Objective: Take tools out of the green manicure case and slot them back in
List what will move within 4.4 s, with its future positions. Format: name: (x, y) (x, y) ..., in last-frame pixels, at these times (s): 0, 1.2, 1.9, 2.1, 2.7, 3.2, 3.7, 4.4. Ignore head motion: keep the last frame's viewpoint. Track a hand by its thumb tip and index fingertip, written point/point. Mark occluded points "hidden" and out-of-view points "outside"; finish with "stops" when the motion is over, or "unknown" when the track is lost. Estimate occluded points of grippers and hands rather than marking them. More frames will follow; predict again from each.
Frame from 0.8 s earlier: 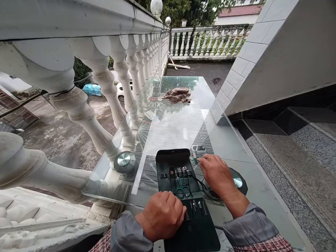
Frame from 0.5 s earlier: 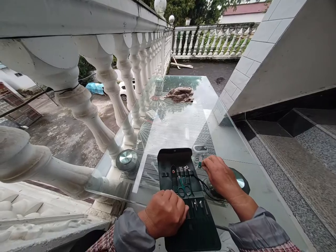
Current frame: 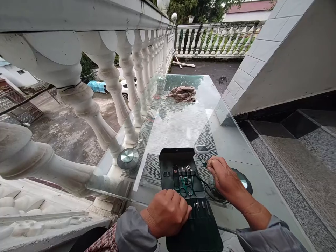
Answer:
green tweezers with silver tip: hidden (193, 169) (168, 184) (168, 184) (168, 181) (167, 176) stops
small green-handled scissors: (203, 162) hidden (197, 171) stops
left hand: (189, 208)/(181, 207) (190, 212)/(181, 209) (187, 221)/(179, 216) (187, 222)/(178, 216) (188, 221)/(179, 215) (188, 219)/(177, 217) (188, 219)/(177, 216) (188, 219)/(178, 211)
right hand: (210, 167)/(209, 170) (200, 176)/(191, 168) (176, 199)/(165, 195) (175, 199)/(166, 194) (173, 187)/(168, 190) (172, 182)/(170, 187) (174, 183)/(174, 180) (200, 167)/(197, 168)

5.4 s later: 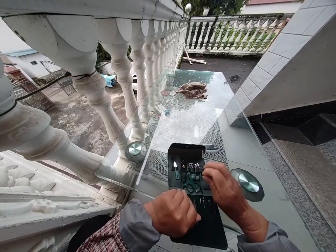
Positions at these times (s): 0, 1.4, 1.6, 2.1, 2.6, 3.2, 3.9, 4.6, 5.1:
small green-handled scissors: (202, 170) (172, 180) (172, 179) (172, 177) (171, 176) (171, 176) (177, 172) stops
left hand: (200, 219)/(192, 204) (202, 251)/(195, 234) outside/(196, 233) outside/(196, 234) outside/(196, 234) outside/(197, 233) outside/(194, 229) (178, 181)/(179, 181) (181, 187)/(181, 187)
right hand: (207, 175)/(202, 175) (179, 186)/(176, 190) (178, 184)/(180, 183) (174, 182)/(180, 178) (175, 181)/(180, 178) (175, 182)/(175, 174) (211, 168)/(207, 156) (227, 180)/(222, 173) (214, 190)/(212, 194)

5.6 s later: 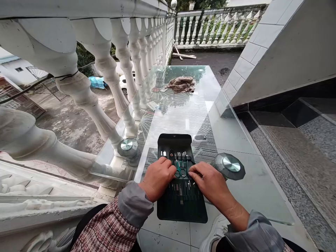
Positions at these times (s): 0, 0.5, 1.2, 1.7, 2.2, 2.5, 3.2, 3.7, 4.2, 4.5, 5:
dark green manicure case: (178, 178) (179, 178) (179, 178) (179, 177) (179, 178) (178, 175) (181, 167) (181, 168) (182, 167) (182, 165) (181, 169)
left hand: (173, 175)/(170, 175) (174, 173)/(170, 174) (173, 169)/(172, 169) (169, 170)/(171, 171) (171, 182)/(175, 178) (171, 180)/(175, 175) (173, 173)/(178, 170) (182, 199)/(185, 198) (194, 218)/(194, 208) (199, 222)/(198, 210) (195, 227)/(191, 219)
right hand: (191, 171)/(191, 175) (199, 165)/(199, 165) (199, 165)/(196, 162) (201, 170)/(199, 172) (203, 195)/(200, 196) (201, 213)/(201, 207) (206, 206)/(203, 199) (209, 202)/(207, 198) (211, 199)/(209, 198) (203, 203)/(200, 189) (202, 208)/(195, 195)

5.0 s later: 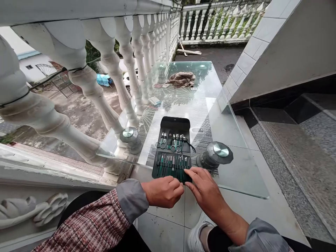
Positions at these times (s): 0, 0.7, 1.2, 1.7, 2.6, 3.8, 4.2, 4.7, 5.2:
first bunch of slim green manicure tools: (187, 164) (187, 164) (187, 164) (187, 162) (182, 158) (217, 162) stops
slim green manicure pick: hidden hidden hidden hidden hidden hidden (178, 163) (178, 160) (202, 145)
left hand: (181, 194)/(179, 190) (180, 194)/(175, 192) (181, 193)/(177, 192) (181, 192)/(184, 186) stops
right hand: (189, 181)/(184, 171) (185, 175)/(185, 173) (190, 165)/(190, 167) (186, 155)/(189, 162) (180, 154)/(181, 153) (211, 148)/(210, 148) (177, 154)/(177, 154) (175, 154)/(175, 151) (203, 135)/(207, 134)

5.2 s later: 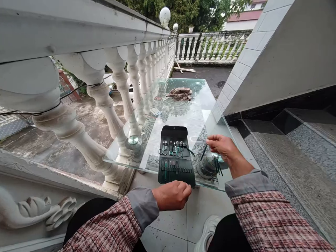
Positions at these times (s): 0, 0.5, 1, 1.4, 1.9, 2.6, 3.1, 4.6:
slim green manicure pick: (204, 150) (214, 165) (214, 165) hidden hidden hidden hidden hidden
slim green manicure tool: hidden hidden (178, 163) (187, 150) (214, 164) hidden hidden hidden
left hand: (188, 195)/(189, 187) (188, 194)/(190, 188) (188, 195)/(190, 188) (187, 195)/(188, 189) (187, 196)/(187, 191) (186, 197)/(184, 193) (188, 198)/(186, 191) (188, 198)/(188, 189)
right hand: (203, 142)/(207, 141) (213, 153)/(215, 154) (177, 155)/(179, 162) (186, 145)/(187, 150) (211, 155)/(214, 160) (171, 162)/(173, 164) (172, 160)/(173, 163) (194, 152)/(194, 153)

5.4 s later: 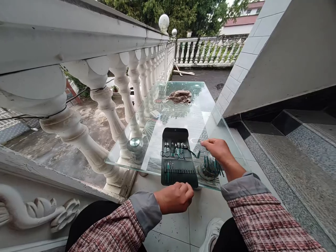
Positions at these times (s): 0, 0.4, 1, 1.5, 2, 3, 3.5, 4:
green-handled metal nail file: (199, 152) (206, 161) hidden hidden hidden hidden hidden hidden
slim green manicure tool: (172, 171) (172, 171) (170, 170) (171, 162) (206, 163) hidden hidden hidden
pair of slim green manicure tools: (168, 172) (168, 172) (168, 172) (168, 172) (168, 172) (168, 173) (169, 163) (209, 162)
right hand: (199, 143)/(201, 149) (203, 153)/(204, 156) (169, 162)/(170, 164) (173, 152)/(172, 154) (205, 154)/(209, 157) (166, 162)/(166, 164) (170, 151)/(168, 152) (209, 152)/(210, 154)

